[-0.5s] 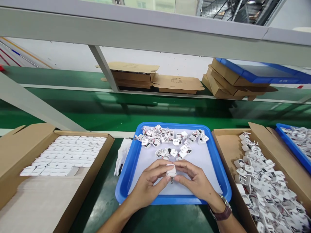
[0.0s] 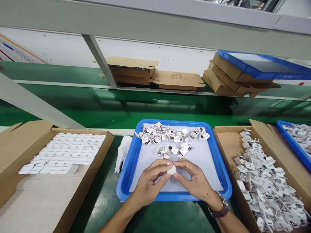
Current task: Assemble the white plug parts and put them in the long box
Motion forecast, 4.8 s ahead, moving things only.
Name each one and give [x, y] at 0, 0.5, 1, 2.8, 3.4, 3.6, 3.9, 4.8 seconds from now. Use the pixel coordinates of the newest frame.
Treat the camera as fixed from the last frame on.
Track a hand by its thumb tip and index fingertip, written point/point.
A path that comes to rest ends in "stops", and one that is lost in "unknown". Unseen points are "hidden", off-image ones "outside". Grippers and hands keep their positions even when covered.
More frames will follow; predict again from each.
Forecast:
white plug adapter: [172, 170] [172, 169] [171, 169] [67, 170] [76, 169] stops
white plug adapter: hidden hidden hidden hidden hidden [183, 157] [186, 152] [178, 163]
left hand: [168, 175]/[175, 167] [170, 174]/[175, 168] [171, 173]/[175, 167] [69, 176]/[66, 168] [80, 189]/[91, 180] [90, 184]/[92, 171] [172, 174]/[175, 165] [176, 161]/[180, 151]

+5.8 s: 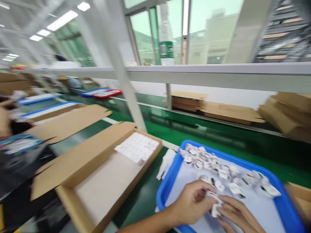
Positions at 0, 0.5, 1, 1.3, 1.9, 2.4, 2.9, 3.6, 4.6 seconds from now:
white plug adapter: [215, 204] [221, 207] [216, 207] [217, 200] [221, 203] [222, 204] [223, 205] [222, 201] [221, 202]
left hand: [220, 201]/[221, 195] [218, 211]/[223, 195] [213, 201]/[218, 201] [213, 200]/[216, 191] [213, 203]/[221, 196] [214, 207]/[223, 199] [216, 209]/[226, 200] [218, 212]/[224, 206] [222, 218]/[223, 196]

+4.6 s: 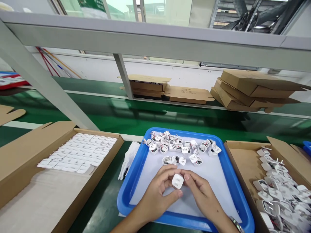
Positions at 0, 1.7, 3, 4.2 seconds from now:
white plug adapter: [177, 181] hidden [89, 171] [89, 171]
white plug adapter: hidden hidden [181, 175] [179, 187]
left hand: [183, 192]/[184, 172] [85, 173]/[86, 160] [182, 187]/[183, 171] [172, 183]/[175, 178]

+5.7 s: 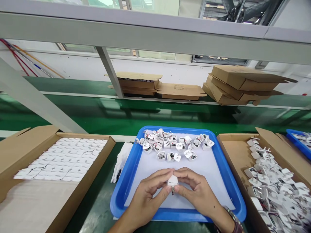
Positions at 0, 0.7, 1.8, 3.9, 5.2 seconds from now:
white plug adapter: [173, 182] [172, 182] [174, 183] [18, 186] [18, 186]
white plug adapter: [190, 155] [190, 155] [190, 155] [190, 155] [170, 173]
left hand: [171, 187]/[177, 173] [170, 187]/[177, 176] [170, 182]/[173, 174] [126, 180]/[129, 165] [173, 182]/[174, 164]
right hand: [174, 189]/[172, 176] [176, 188]/[172, 179] [175, 184]/[174, 169] [173, 191]/[169, 184] [183, 189]/[176, 184]

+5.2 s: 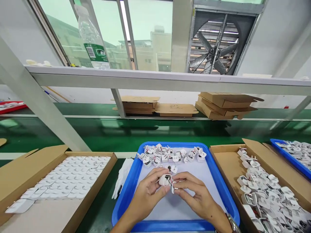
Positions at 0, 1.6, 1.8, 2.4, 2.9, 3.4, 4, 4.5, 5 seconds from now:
white plug adapter: [167, 181] [170, 194] [171, 192] [171, 188] [172, 189] [170, 185] [71, 187] [21, 210] [26, 208]
left hand: [169, 187]/[170, 172] [170, 193]/[169, 189] [169, 190]/[170, 183] [168, 193]/[172, 182] [169, 193]/[172, 182] [170, 190]/[172, 177] [84, 184]/[82, 174] [29, 208]/[24, 202] [104, 164]/[105, 157]
right hand: [177, 194]/[171, 188] [175, 205]/[173, 198] [177, 200]/[173, 192] [175, 193]/[172, 178] [175, 191]/[170, 180] [177, 181]/[172, 177] unknown

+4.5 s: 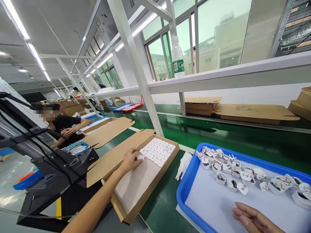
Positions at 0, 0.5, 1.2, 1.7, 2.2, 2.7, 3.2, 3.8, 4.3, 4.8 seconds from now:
white plug adapter: [200, 155] [200, 155] [212, 162] [249, 196] [237, 205] [239, 202] [234, 200] [236, 206] [238, 204] [189, 167]
left hand: [142, 157]/[141, 154] [175, 149]/[175, 144] [209, 162]/[211, 163] [256, 198]/[263, 201] [239, 204]/[247, 199] [242, 209]/[244, 197] [235, 204]/[240, 193] [234, 211]/[243, 201] [242, 216]/[243, 190] [192, 169]/[191, 159]

